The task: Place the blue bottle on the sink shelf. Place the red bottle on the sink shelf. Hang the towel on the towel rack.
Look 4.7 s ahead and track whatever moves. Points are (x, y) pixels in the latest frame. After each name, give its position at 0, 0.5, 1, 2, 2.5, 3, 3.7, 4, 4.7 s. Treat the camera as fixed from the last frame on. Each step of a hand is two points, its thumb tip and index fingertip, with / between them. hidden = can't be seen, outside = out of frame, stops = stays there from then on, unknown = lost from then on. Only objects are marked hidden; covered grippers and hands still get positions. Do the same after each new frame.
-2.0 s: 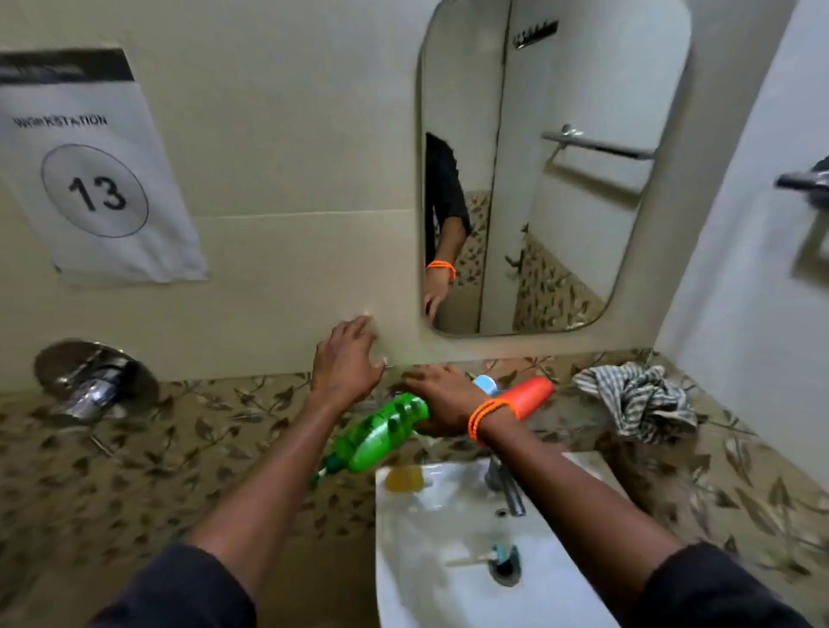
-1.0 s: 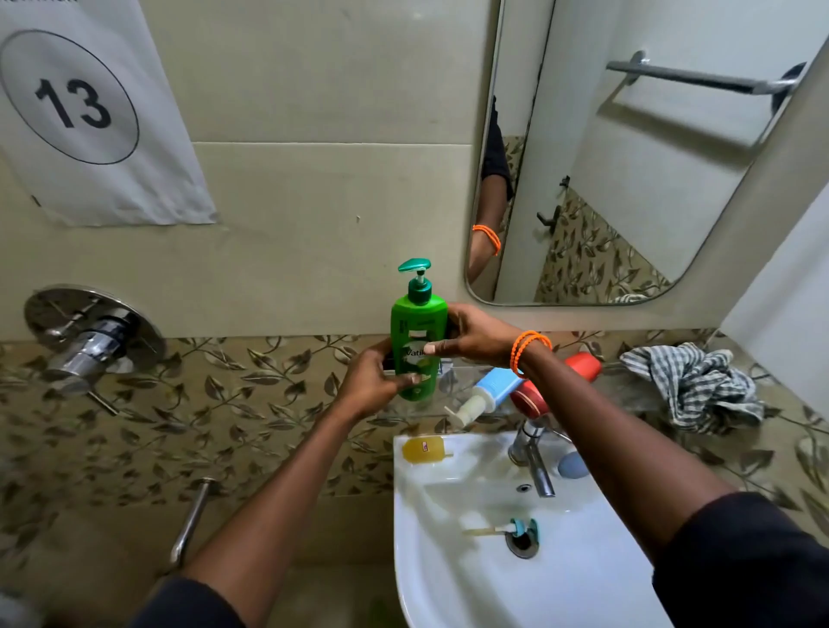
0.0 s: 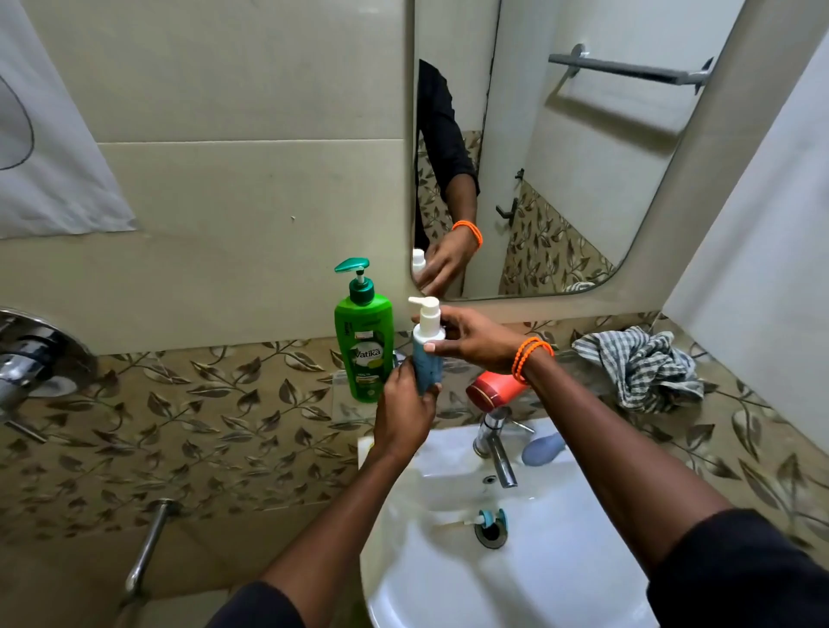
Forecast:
red shampoo bottle: (499, 387) (522, 373) (507, 333) (505, 348) stops
checkered towel: (641, 366) (641, 366) (641, 366) (638, 338) (693, 393) (685, 425) (747, 533) (745, 476) outside
left hand: (435, 385)/(418, 363) (462, 409)/(462, 390) (491, 376)/(484, 348) (662, 383)/(645, 351) (716, 328)/(698, 330) (791, 313)/(798, 338) (761, 348)/(743, 345) outside outside
right hand: (429, 352)/(414, 316) (502, 402)/(480, 377) (503, 337)/(494, 309) (692, 315)/(679, 314) outside (783, 355)/(788, 309) outside outside outside

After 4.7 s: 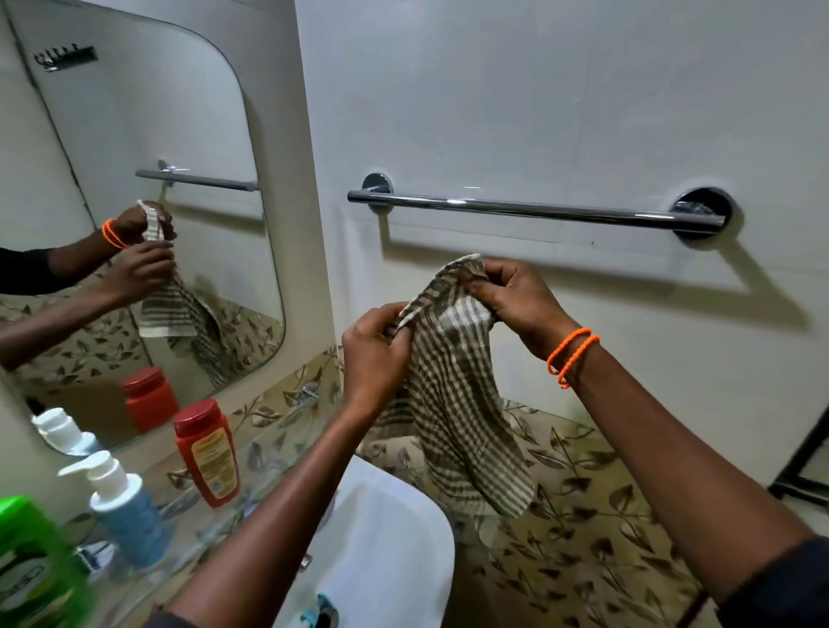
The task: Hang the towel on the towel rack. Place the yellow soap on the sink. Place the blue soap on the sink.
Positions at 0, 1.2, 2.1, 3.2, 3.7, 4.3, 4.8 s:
checkered towel: (456, 388) (474, 294) (477, 291) (401, 313) stops
small yellow soap: outside outside outside outside outside outside (190, 623)
left hand: (409, 323)/(411, 305) (428, 143)/(407, 149) (387, 176)/(377, 187) (211, 601)/(219, 608) outside outside outside/(167, 617)
right hand: (464, 281)/(452, 278) (536, 191)/(570, 199) (551, 201)/(562, 211) (266, 554)/(275, 557) outside (190, 626)/(190, 614) outside/(200, 601)

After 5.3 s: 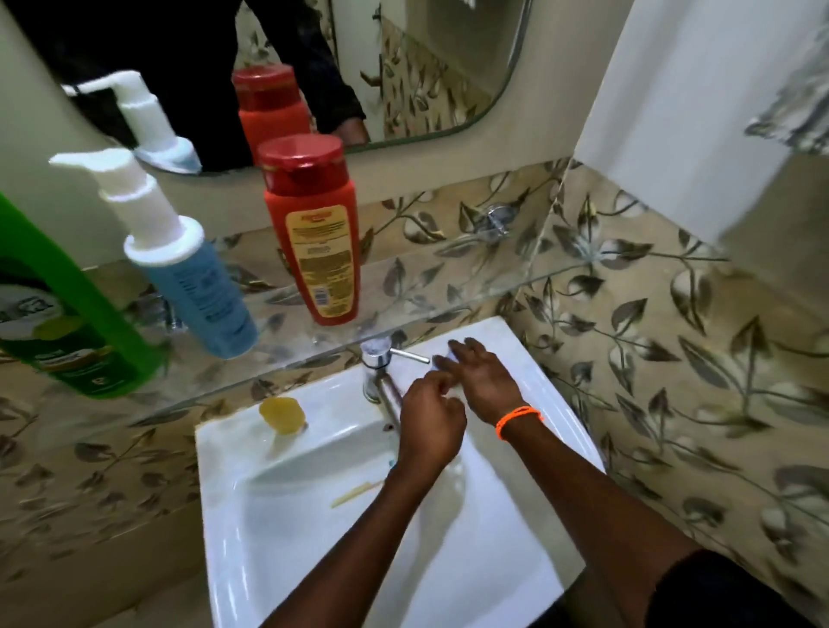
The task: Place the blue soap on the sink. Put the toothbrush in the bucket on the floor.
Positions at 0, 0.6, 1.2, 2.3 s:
small blue soap: (452, 360) (461, 344) stops
toothbrush with teal head: (363, 489) (373, 487) (384, 484) outside
left hand: (451, 399)/(453, 375) (453, 367)/(445, 351) (351, 500)/(358, 493) outside
right hand: (463, 376)/(437, 353) (459, 367)/(456, 343) (407, 479)/(392, 474) outside

